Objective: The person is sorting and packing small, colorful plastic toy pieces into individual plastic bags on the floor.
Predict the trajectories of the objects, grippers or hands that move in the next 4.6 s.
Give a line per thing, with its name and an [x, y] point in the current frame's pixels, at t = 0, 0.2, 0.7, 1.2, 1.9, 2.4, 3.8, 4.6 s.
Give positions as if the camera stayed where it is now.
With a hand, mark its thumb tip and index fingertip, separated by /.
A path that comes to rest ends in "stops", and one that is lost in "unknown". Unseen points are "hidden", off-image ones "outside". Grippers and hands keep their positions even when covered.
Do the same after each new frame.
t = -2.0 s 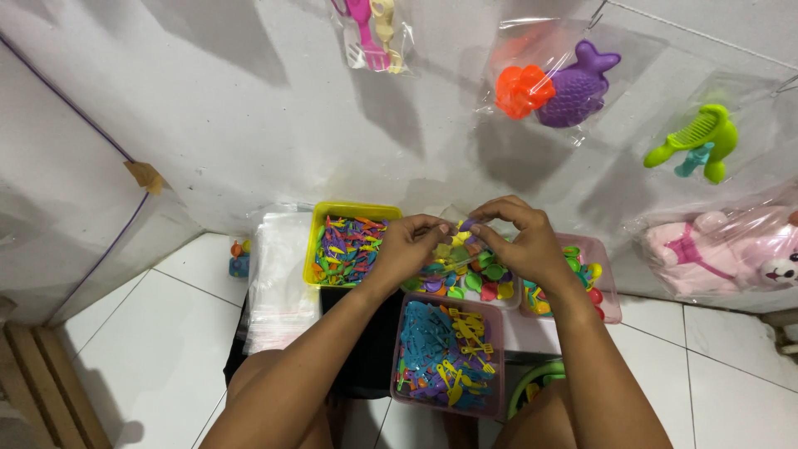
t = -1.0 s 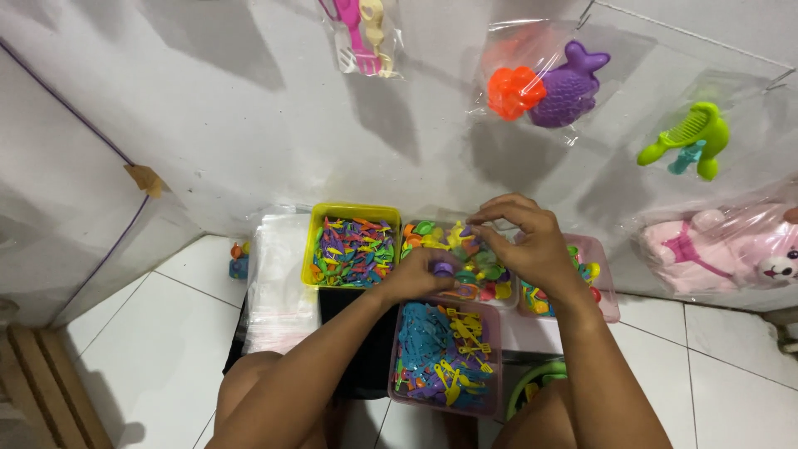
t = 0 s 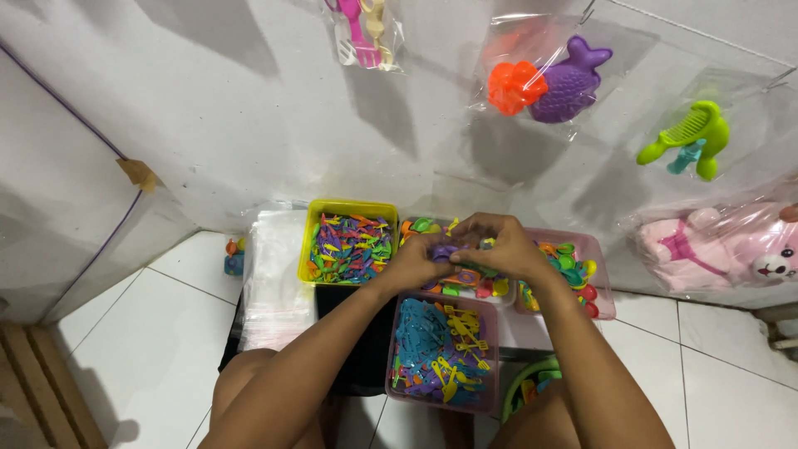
clear plastic bag of toy cookware: [456, 249] [456, 247] [460, 242] [460, 235] [456, 232] [429, 231] [409, 219] [414, 223]
left hand: [459, 276]/[459, 252] [460, 272]/[457, 244] [456, 261]/[450, 235] [456, 262]/[451, 237] [450, 230]/[449, 200] [427, 214]/[425, 201] [393, 197]/[395, 191] [399, 200]/[400, 194]
right hand: [454, 262]/[455, 234] [457, 247]/[456, 232] [460, 237]/[463, 226] [461, 227]/[462, 221] [468, 222]/[462, 217] [458, 221]/[454, 220] [527, 284]/[523, 267] [436, 347]/[415, 337]

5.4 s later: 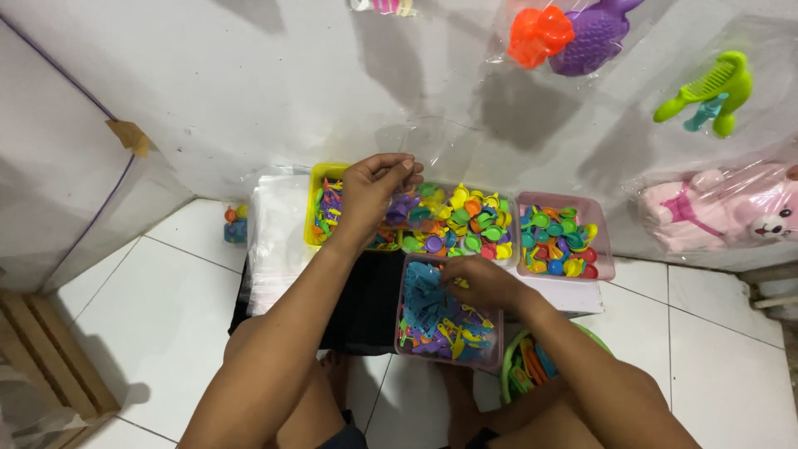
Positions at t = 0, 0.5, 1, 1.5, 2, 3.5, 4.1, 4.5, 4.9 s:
clear plastic bag of toy cookware: [415, 187] [423, 197] [440, 213] [452, 219] [455, 212] [447, 221] [455, 219] [454, 217] [464, 210]
blue toy utensil set: [439, 279] [540, 139] [504, 162] [490, 183] hidden [509, 156] [479, 197] [473, 196] [488, 186]
left hand: [410, 165]/[412, 159] [421, 173]/[420, 165] [445, 197]/[445, 189] [455, 201]/[456, 193] [450, 189]/[451, 182] [448, 202]/[448, 193] [451, 196]/[451, 189] [450, 194]/[449, 185] [458, 245]/[457, 208]
right hand: [450, 290]/[439, 287] [559, 145]/[560, 143] [525, 150]/[519, 147] [507, 173]/[497, 170] [498, 179]/[493, 172] [531, 157]/[529, 147] [509, 171]/[496, 166] [473, 205]/[477, 185] [488, 194]/[498, 173]

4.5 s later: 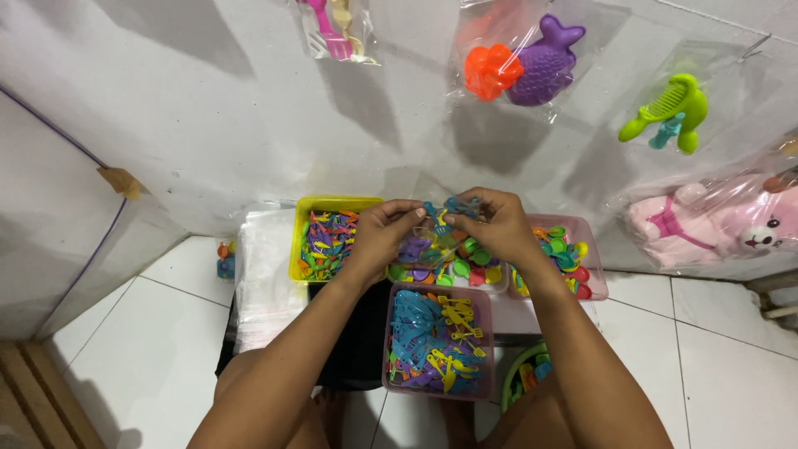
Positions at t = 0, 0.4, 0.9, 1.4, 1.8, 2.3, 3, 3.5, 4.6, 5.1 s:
clear plastic bag of toy cookware: [431, 237] [440, 230] [453, 241] [453, 242] [452, 240] [446, 234] [434, 240] [425, 227] [424, 241] [424, 244]
blue toy utensil set: [449, 215] [459, 206] [463, 233] [461, 244] [457, 242] [446, 237] [437, 246] hidden [436, 246] [434, 251]
left hand: [425, 214]/[425, 205] [438, 264]/[435, 226] [447, 278]/[440, 264] [437, 284]/[433, 268] [428, 276]/[425, 265] [424, 259]/[424, 239] [386, 245]/[405, 277] [376, 224]/[410, 241] [390, 235]/[400, 218] [386, 247]/[389, 232]
right hand: [449, 224]/[452, 204] [460, 213]/[468, 192] [475, 212]/[485, 167] [486, 214]/[503, 162] [496, 219]/[519, 160] [482, 236]/[478, 226] [463, 222]/[463, 222] [485, 238]/[480, 228] [494, 226]/[485, 217] [467, 252]/[452, 239]

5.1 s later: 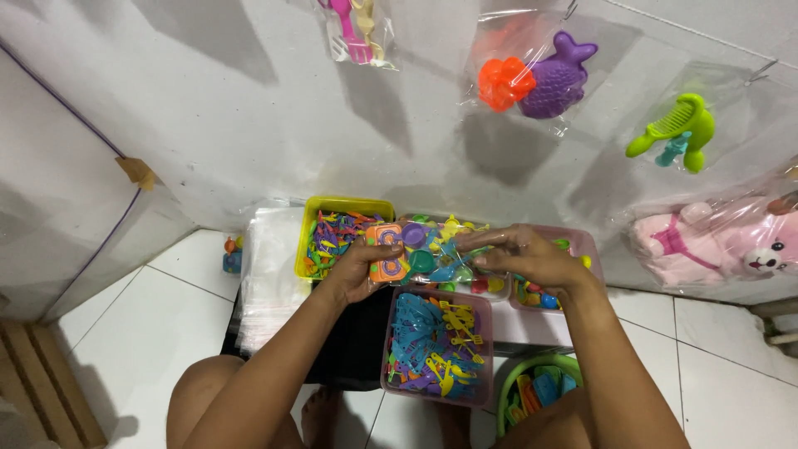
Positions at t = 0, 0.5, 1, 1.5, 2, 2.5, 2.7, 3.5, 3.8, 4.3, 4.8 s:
blue toy utensil set: [444, 259] [445, 259] [454, 245] [451, 241] [449, 244] [449, 240] [449, 241] [449, 245] [453, 242] [452, 249] [454, 240]
left hand: [396, 253]/[399, 238] [403, 250]/[404, 234] [400, 247]/[402, 237] [393, 240]/[400, 234] [392, 238]/[402, 233] [394, 233]/[405, 226] [394, 233]/[406, 226] [392, 232]/[403, 223] [391, 236]/[401, 228] [394, 233]/[409, 226] [374, 221]/[404, 218]
right hand: [478, 262]/[462, 248] [472, 269]/[457, 252] [477, 258]/[467, 234] [476, 259]/[463, 236] [477, 266]/[465, 243] [474, 264]/[461, 235] [473, 271]/[460, 241] [477, 272]/[462, 239] [487, 264]/[472, 231] [483, 274]/[469, 239] [487, 281]/[467, 236]

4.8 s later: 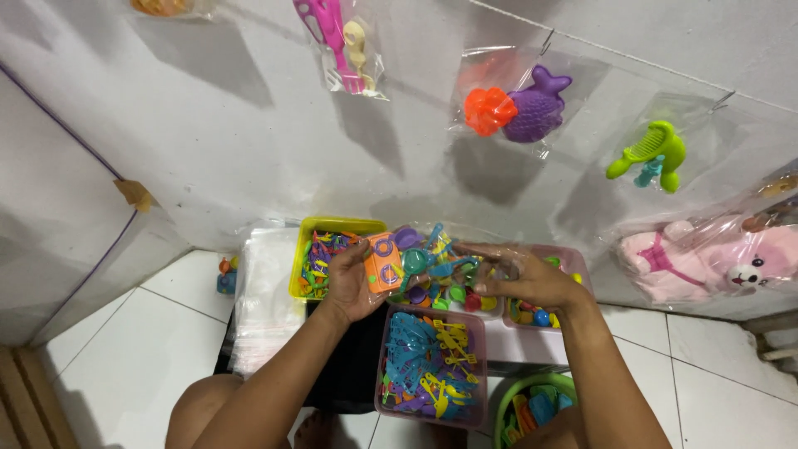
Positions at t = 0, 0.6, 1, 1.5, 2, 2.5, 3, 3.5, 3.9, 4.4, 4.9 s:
clear plastic bag of toy cookware: [434, 259] [432, 254] [434, 252] [434, 253] [431, 252] [430, 246] [431, 243] stops
blue toy utensil set: [445, 256] [448, 251] [450, 251] [447, 254] [445, 251] [444, 243] [439, 242] [443, 239] [441, 241] stops
left hand: [368, 238]/[397, 235] [347, 226]/[396, 227] [367, 230]/[397, 231] [371, 229]/[399, 230] [365, 228]/[394, 233] [364, 232]/[393, 225] [366, 225]/[401, 226] [355, 255]/[398, 221] [378, 255]/[400, 235] [376, 242]/[395, 238] [374, 245]/[389, 236]

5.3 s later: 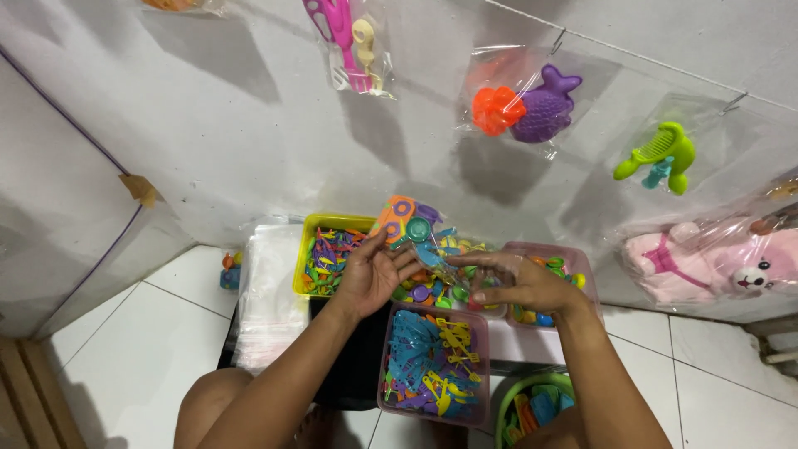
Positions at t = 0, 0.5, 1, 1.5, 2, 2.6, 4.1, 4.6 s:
clear plastic bag of toy cookware: [431, 241] [426, 243] [421, 244] [420, 242] [418, 239] [431, 242] [446, 252] [447, 264]
blue toy utensil set: [434, 247] [426, 246] [421, 248] [420, 243] [419, 242] [428, 243] [443, 243] [452, 260]
left hand: [383, 227]/[404, 233] [365, 219]/[399, 220] [367, 228]/[391, 229] [364, 221]/[390, 223] [362, 223]/[391, 224] [373, 224]/[397, 236] [419, 245]/[417, 244] [424, 258]/[424, 254]
right hand: [481, 300]/[461, 266] [464, 318]/[442, 269] [464, 315]/[446, 270] [457, 317]/[439, 273] [447, 296]/[432, 278] [448, 278]/[476, 200] [464, 239]/[471, 231] [470, 237]/[472, 238]

